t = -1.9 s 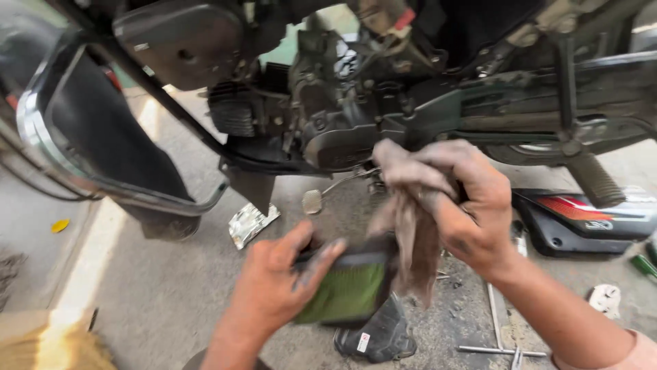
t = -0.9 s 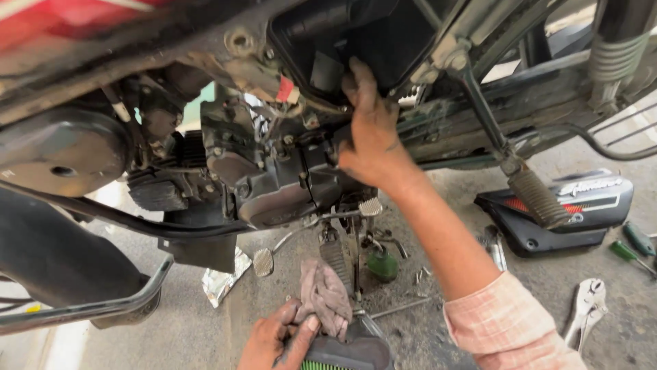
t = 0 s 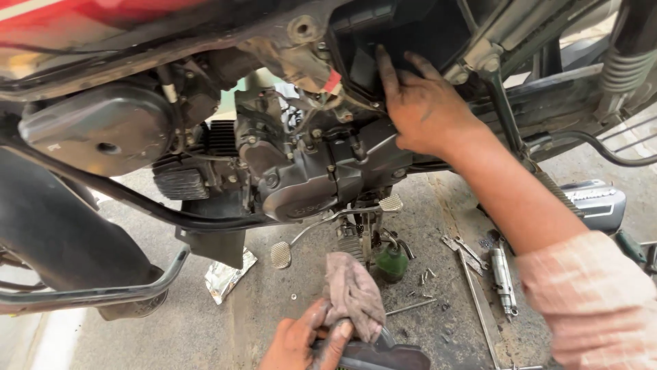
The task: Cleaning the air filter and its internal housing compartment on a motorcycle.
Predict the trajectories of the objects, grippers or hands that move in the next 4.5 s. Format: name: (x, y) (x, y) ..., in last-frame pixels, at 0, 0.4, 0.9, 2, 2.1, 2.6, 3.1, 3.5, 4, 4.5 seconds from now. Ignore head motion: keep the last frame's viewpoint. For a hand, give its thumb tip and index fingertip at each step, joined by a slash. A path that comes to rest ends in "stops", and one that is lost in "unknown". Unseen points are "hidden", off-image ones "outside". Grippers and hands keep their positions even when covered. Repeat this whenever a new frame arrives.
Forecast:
green pleated air filter with black frame: (378, 360) (372, 366) (348, 345) (303, 337) (298, 338) (287, 346) outside (247, 358) outside outside
dirty pinkish-brown rag: (353, 294) (346, 296) (296, 289) (237, 273) (232, 276) (214, 279) (109, 315) (155, 290) (295, 306) (334, 301)
left hand: (344, 326)/(338, 303) (337, 332)/(324, 302) (308, 311)/(295, 286) (235, 298)/(235, 291) (228, 301)/(229, 289) (206, 306)/(211, 297) (102, 338)/(132, 310) (153, 316)/(171, 305) (289, 342)/(284, 326) (325, 353)/(321, 326)
right hand: (408, 129)/(385, 47) (453, 180)/(446, 110) outside/(583, 194) outside outside outside/(651, 226) (482, 309)/(459, 308) (452, 298)/(408, 303) (504, 291)/(384, 278) (361, 329)/(346, 269)

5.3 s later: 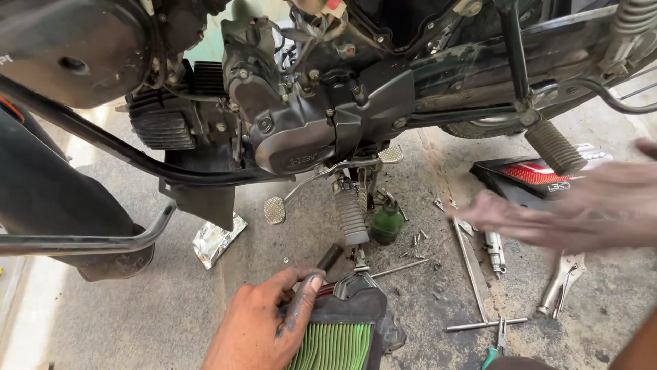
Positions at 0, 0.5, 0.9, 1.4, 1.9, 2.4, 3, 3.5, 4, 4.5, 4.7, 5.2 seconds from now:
green pleated air filter with black frame: (334, 341) (304, 322) (277, 298) (289, 297) (281, 297) (278, 291) (278, 303) (263, 266) (174, 274) (141, 347) (169, 343) (175, 333)
dirty pinkish-brown rag: hidden hidden (556, 229) (578, 130) (415, 53) (419, 84) (414, 93) (424, 78) (402, 217) outside outside outside
left hand: (317, 279)/(314, 276) (277, 254)/(282, 244) (220, 235)/(226, 226) (240, 233)/(246, 224) (232, 232)/(239, 220) (231, 241)/(235, 224) (226, 250)/(229, 230) (205, 222)/(210, 222) (131, 227)/(182, 212) (177, 217)/(187, 278) (195, 209)/(208, 266) (193, 216)/(205, 262)

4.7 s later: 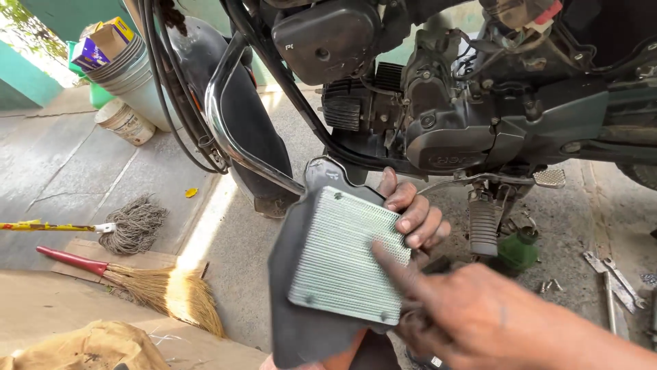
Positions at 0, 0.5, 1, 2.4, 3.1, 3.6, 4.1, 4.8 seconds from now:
green pleated air filter with black frame: (344, 259) (339, 258) (332, 255) (287, 211) (257, 251) (269, 248) (281, 246) (287, 245)
dirty pinkish-brown rag: (421, 324) (421, 335) (548, 271) (602, 95) outside (592, 78) (605, 96) (579, 100)
left hand: (383, 170)/(390, 213) (370, 177)/(377, 213) (349, 168)/(360, 200) (310, 177)/(314, 211) (289, 187)/(300, 221) (303, 180)/(314, 222) (300, 188)/(309, 220) (267, 206)/(300, 195)
right hand: (423, 334)/(380, 252) (410, 321)/(357, 262) (603, 280)/(542, 269) (590, 80)/(615, 57) outside (562, 28)/outside (643, 70)/(645, 60) (599, 98)/(595, 87)

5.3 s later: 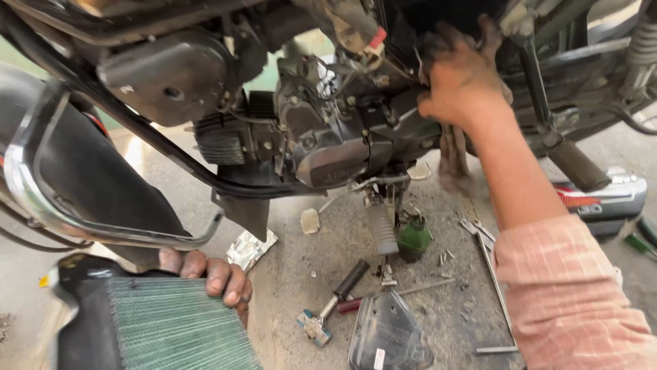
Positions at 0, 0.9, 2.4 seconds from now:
green pleated air filter with black frame: (169, 324) (169, 315) (155, 323)
dirty pinkish-brown rag: (450, 113) (453, 116) (419, 135)
left hand: (177, 281)/(191, 280) (160, 258)/(189, 272) (159, 272)/(172, 283)
right hand: (429, 101)/(424, 64) (455, 68)/(444, 62) (420, 72)/(419, 68)

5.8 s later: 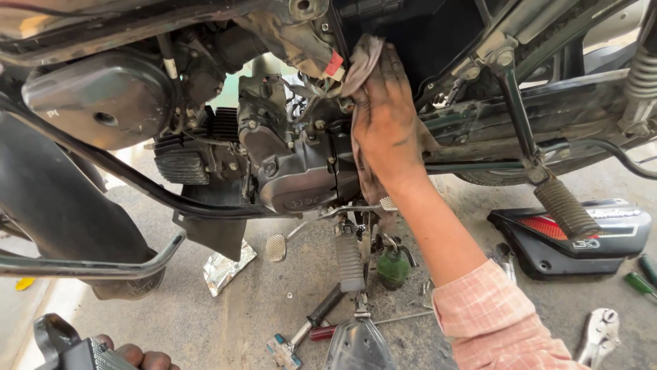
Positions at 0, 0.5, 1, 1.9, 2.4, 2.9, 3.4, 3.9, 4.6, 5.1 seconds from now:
green pleated air filter with black frame: hidden hidden hidden outside (131, 341) (112, 333) (117, 343) (131, 336) (132, 317) (140, 315)
dirty pinkish-brown rag: (368, 113) (441, 113) (407, 115) (445, 53) (424, 102) (443, 110) (432, 127) (497, 106) (414, 93) (372, 113)
right hand: (361, 94)/(372, 56) (466, 27)/(484, 29) (410, 113)/(410, 53) (416, 111)/(426, 83) (375, 72)/(402, 23) (397, 63)/(406, 44) (420, 113)/(424, 102) (489, 51)/outside (421, 79)/(428, 51) (385, 116)/(378, 105)

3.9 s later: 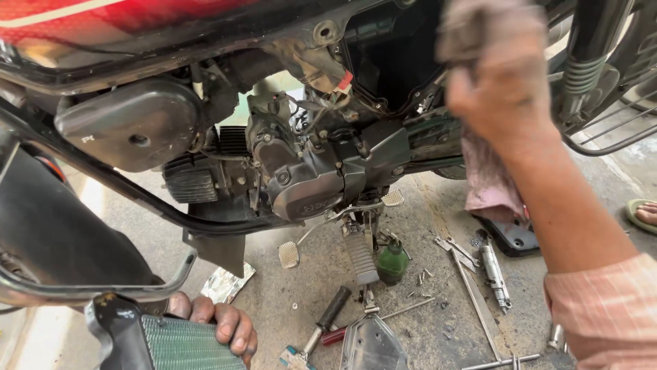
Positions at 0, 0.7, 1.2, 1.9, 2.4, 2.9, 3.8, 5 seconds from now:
green pleated air filter with black frame: (174, 344) (172, 327) (185, 321) (365, 210) (619, 107) hidden hidden hidden
dirty pinkish-brown rag: (485, 103) (409, 98) (377, 117) (378, 87) (377, 94) (355, 133) (279, 270) (303, 188)
left hand: (181, 295)/(197, 322) (189, 288)/(204, 315) (192, 283)/(206, 309) (271, 193)/(305, 195) (500, 61)/(503, 114) (518, 26)/(543, 39) (190, 234)/(256, 155) (266, 238)/(260, 211)
right hand: (474, 60)/outside (415, 85)/(418, 62) (389, 118)/(381, 110) (391, 96)/(388, 92) (386, 126)/(401, 109) (408, 119)/(397, 105) (258, 216)/(255, 206) (323, 128)/(332, 130)

